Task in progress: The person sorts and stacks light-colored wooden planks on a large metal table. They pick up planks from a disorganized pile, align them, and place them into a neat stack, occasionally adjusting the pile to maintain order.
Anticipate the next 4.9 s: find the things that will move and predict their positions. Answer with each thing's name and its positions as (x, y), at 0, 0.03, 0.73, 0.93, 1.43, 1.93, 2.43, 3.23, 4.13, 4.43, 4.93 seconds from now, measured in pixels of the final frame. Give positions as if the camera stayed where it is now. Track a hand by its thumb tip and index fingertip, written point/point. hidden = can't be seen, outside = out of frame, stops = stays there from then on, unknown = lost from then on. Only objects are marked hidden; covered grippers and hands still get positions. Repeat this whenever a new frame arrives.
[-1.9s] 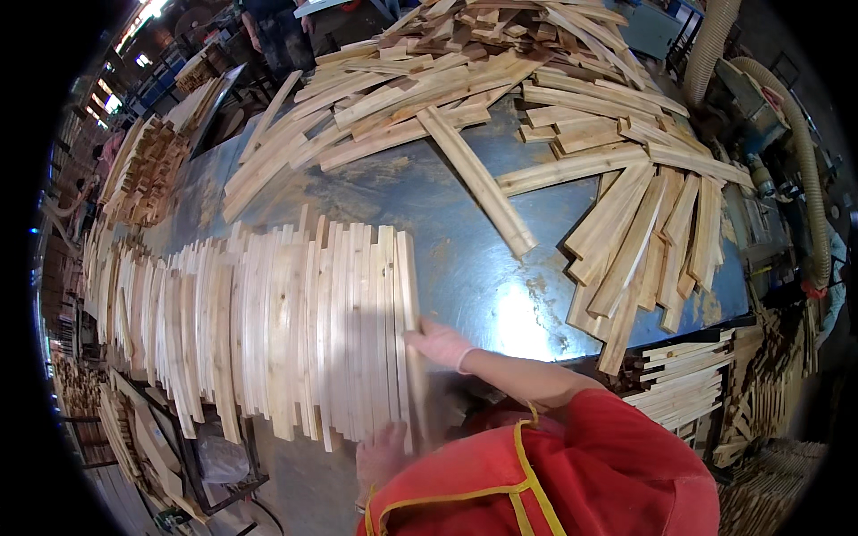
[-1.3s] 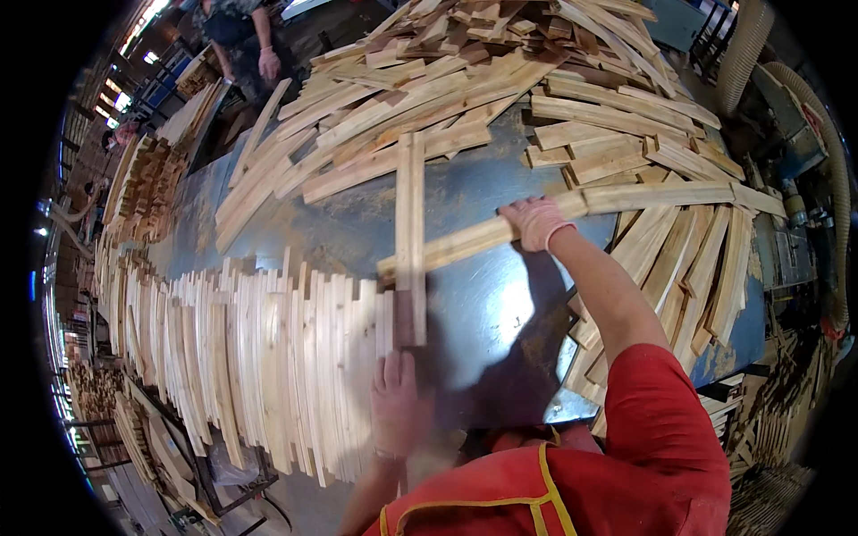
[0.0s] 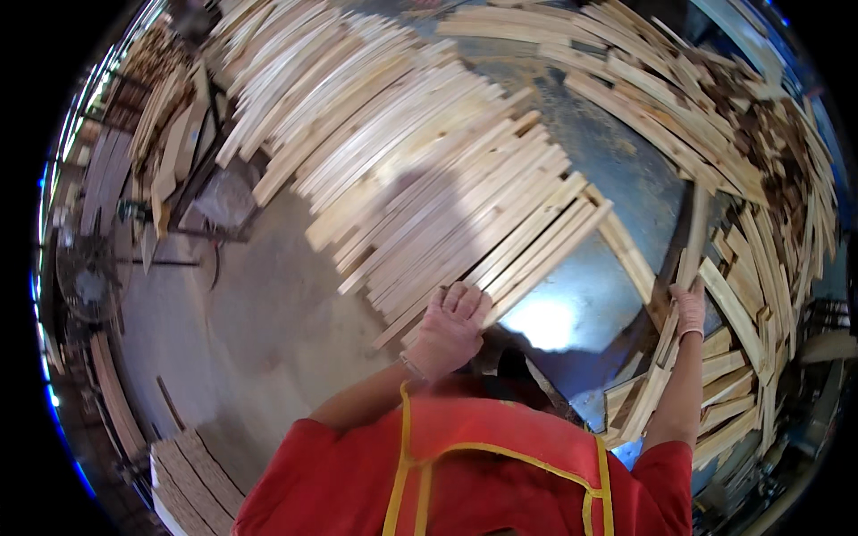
slim tan wooden plank: (689, 268) (692, 267) (669, 277) (699, 277) (699, 277) hidden hidden hidden hidden hidden hidden
bundle of aligned pale planks: (483, 241) (483, 241) (485, 253) (502, 259) (541, 264) (738, 156) (513, 252) (497, 255) (472, 239) (498, 239) (492, 237)
left hand: (481, 334)/(488, 299) (478, 338)/(484, 302) (354, 274)/(365, 276) (396, 336)/(392, 347) (531, 240)/(497, 219) (656, 192)/(609, 61) (438, 234)/(453, 210) (510, 339)/(530, 323) (410, 193)/(402, 180) (408, 209)/(397, 185) (330, 130)/(320, 113)
right hand: (670, 288)/(688, 273) (672, 283)/(688, 271) (630, 264)/(648, 246) (626, 258)/(633, 253) (587, 271)/(594, 265) (734, 281)/(753, 259) (540, 321)/(565, 294) (653, 251)/(673, 233) (571, 236)/(604, 196) (517, 275)/(546, 273) (517, 285)/(552, 289)

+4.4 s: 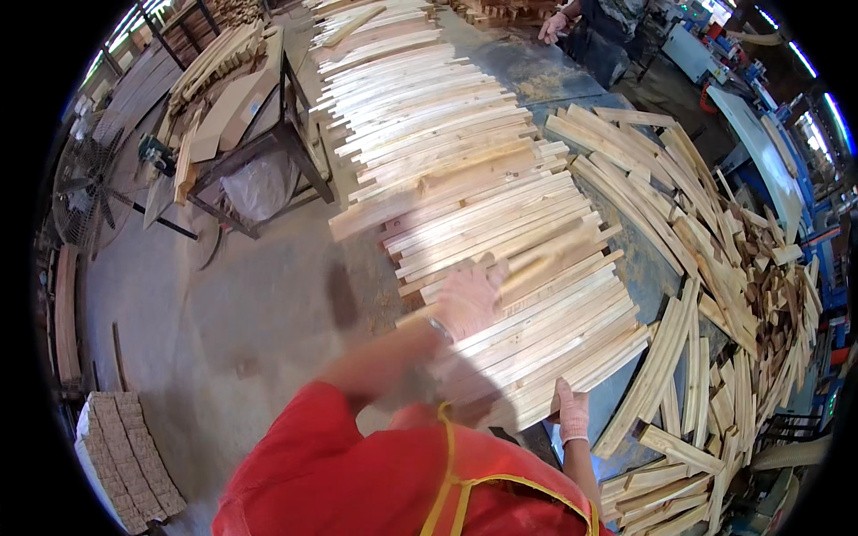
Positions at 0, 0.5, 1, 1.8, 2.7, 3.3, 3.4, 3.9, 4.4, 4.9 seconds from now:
bundle of aligned pale planks: (543, 342) (536, 338) (526, 343) (521, 337) (551, 353) (551, 353) (551, 353) (551, 353) (551, 353) (520, 357)
long light wooden plank: hidden (640, 354) (637, 361) (632, 357) (660, 363) (649, 359) (651, 358) (666, 392) stops
tan wooden plank: hidden hidden hidden hidden hidden (706, 377) (706, 377) (695, 363) (606, 408) (577, 412)
left hand: (496, 307)/(490, 279) (436, 193)/(420, 163) (432, 183)/(426, 140) (423, 357)/(405, 324) (514, 440)/(540, 411) (523, 438)/(543, 422) (517, 440)/(537, 424) (511, 437)/(533, 425) (516, 438)/(534, 415) (416, 340)/(417, 340)
right hand: (558, 381)/(573, 379) (554, 389)/(574, 393) (630, 383)/(658, 370) (595, 391)/(620, 380) (632, 441)/(659, 434) (641, 416)/(658, 405) (649, 411)/(663, 398) (677, 422)/(697, 398) (520, 452)/(546, 436) (566, 405)/(581, 395)

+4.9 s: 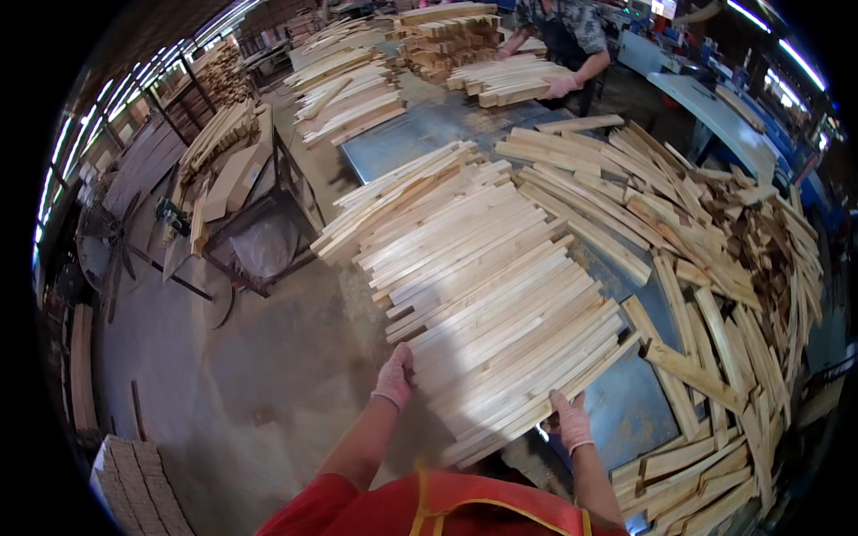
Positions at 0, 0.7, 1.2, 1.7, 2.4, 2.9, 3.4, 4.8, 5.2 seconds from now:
bundle of aligned pale planks: (503, 355) (476, 286) (432, 234) (468, 226) (510, 87) (447, 222) (402, 135) stops
tan wooden plank: (563, 395) (537, 318) (470, 246) hidden hidden hidden hidden hidden hidden
brown wooden plank: hidden hidden hidden hidden hidden hidden (358, 117) (358, 117) (376, 133)
left hand: (404, 348)/(408, 353) (381, 281)/(390, 284) (368, 237)/(359, 244) (421, 225)/(411, 233) (463, 114)/(451, 81) (414, 212)/(427, 205) (354, 162)/(355, 146) (333, 143)/(335, 148) (352, 152)/(357, 161)
right hand: (553, 392)/(574, 386) (514, 329)/(519, 336) (467, 254)/(474, 270) (517, 255)/(536, 265) (579, 159)/(610, 162) (491, 321)/(507, 303) (493, 220)/(509, 208) (367, 143)/(399, 133) (367, 142)/(397, 130)

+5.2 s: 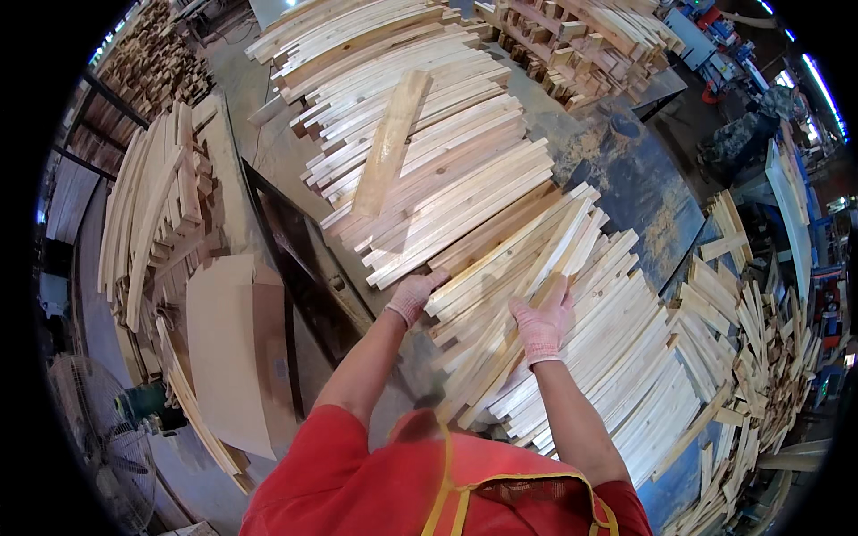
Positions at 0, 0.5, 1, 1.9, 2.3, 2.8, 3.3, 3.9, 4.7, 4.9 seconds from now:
bundle of aligned pale planks: (650, 409) (650, 409) (650, 409) (650, 409) (650, 409) (650, 409) (650, 409) (655, 455) (581, 294) (494, 246)
small bunch of yellowish planks: (523, 315) (523, 315) (527, 320) (515, 311) (568, 337) (583, 363) (576, 364) (576, 364) (583, 368) (585, 369)
wide yellowish wooden plank: (391, 142) (391, 142) (391, 142) (398, 128) (529, 232) (576, 304) hidden hidden hidden hidden
left hand: (445, 266)/(448, 273) (436, 255)/(444, 267) (446, 271)/(445, 272) (391, 184)/(367, 162) (484, 300)/(470, 253) (528, 345)/(541, 312) (531, 353)/(520, 323) (611, 439)/(599, 421) (544, 207)/(526, 189) (446, 177)/(438, 176)
right hand: (513, 299)/(565, 276) (515, 302)/(561, 277) (515, 305)/(562, 279) (504, 292)/(550, 267) (562, 330)/(596, 311) (561, 355)/(599, 339) (641, 470)/(643, 466) (635, 455)/(630, 449) (607, 327)/(593, 320) (512, 309)/(513, 277)

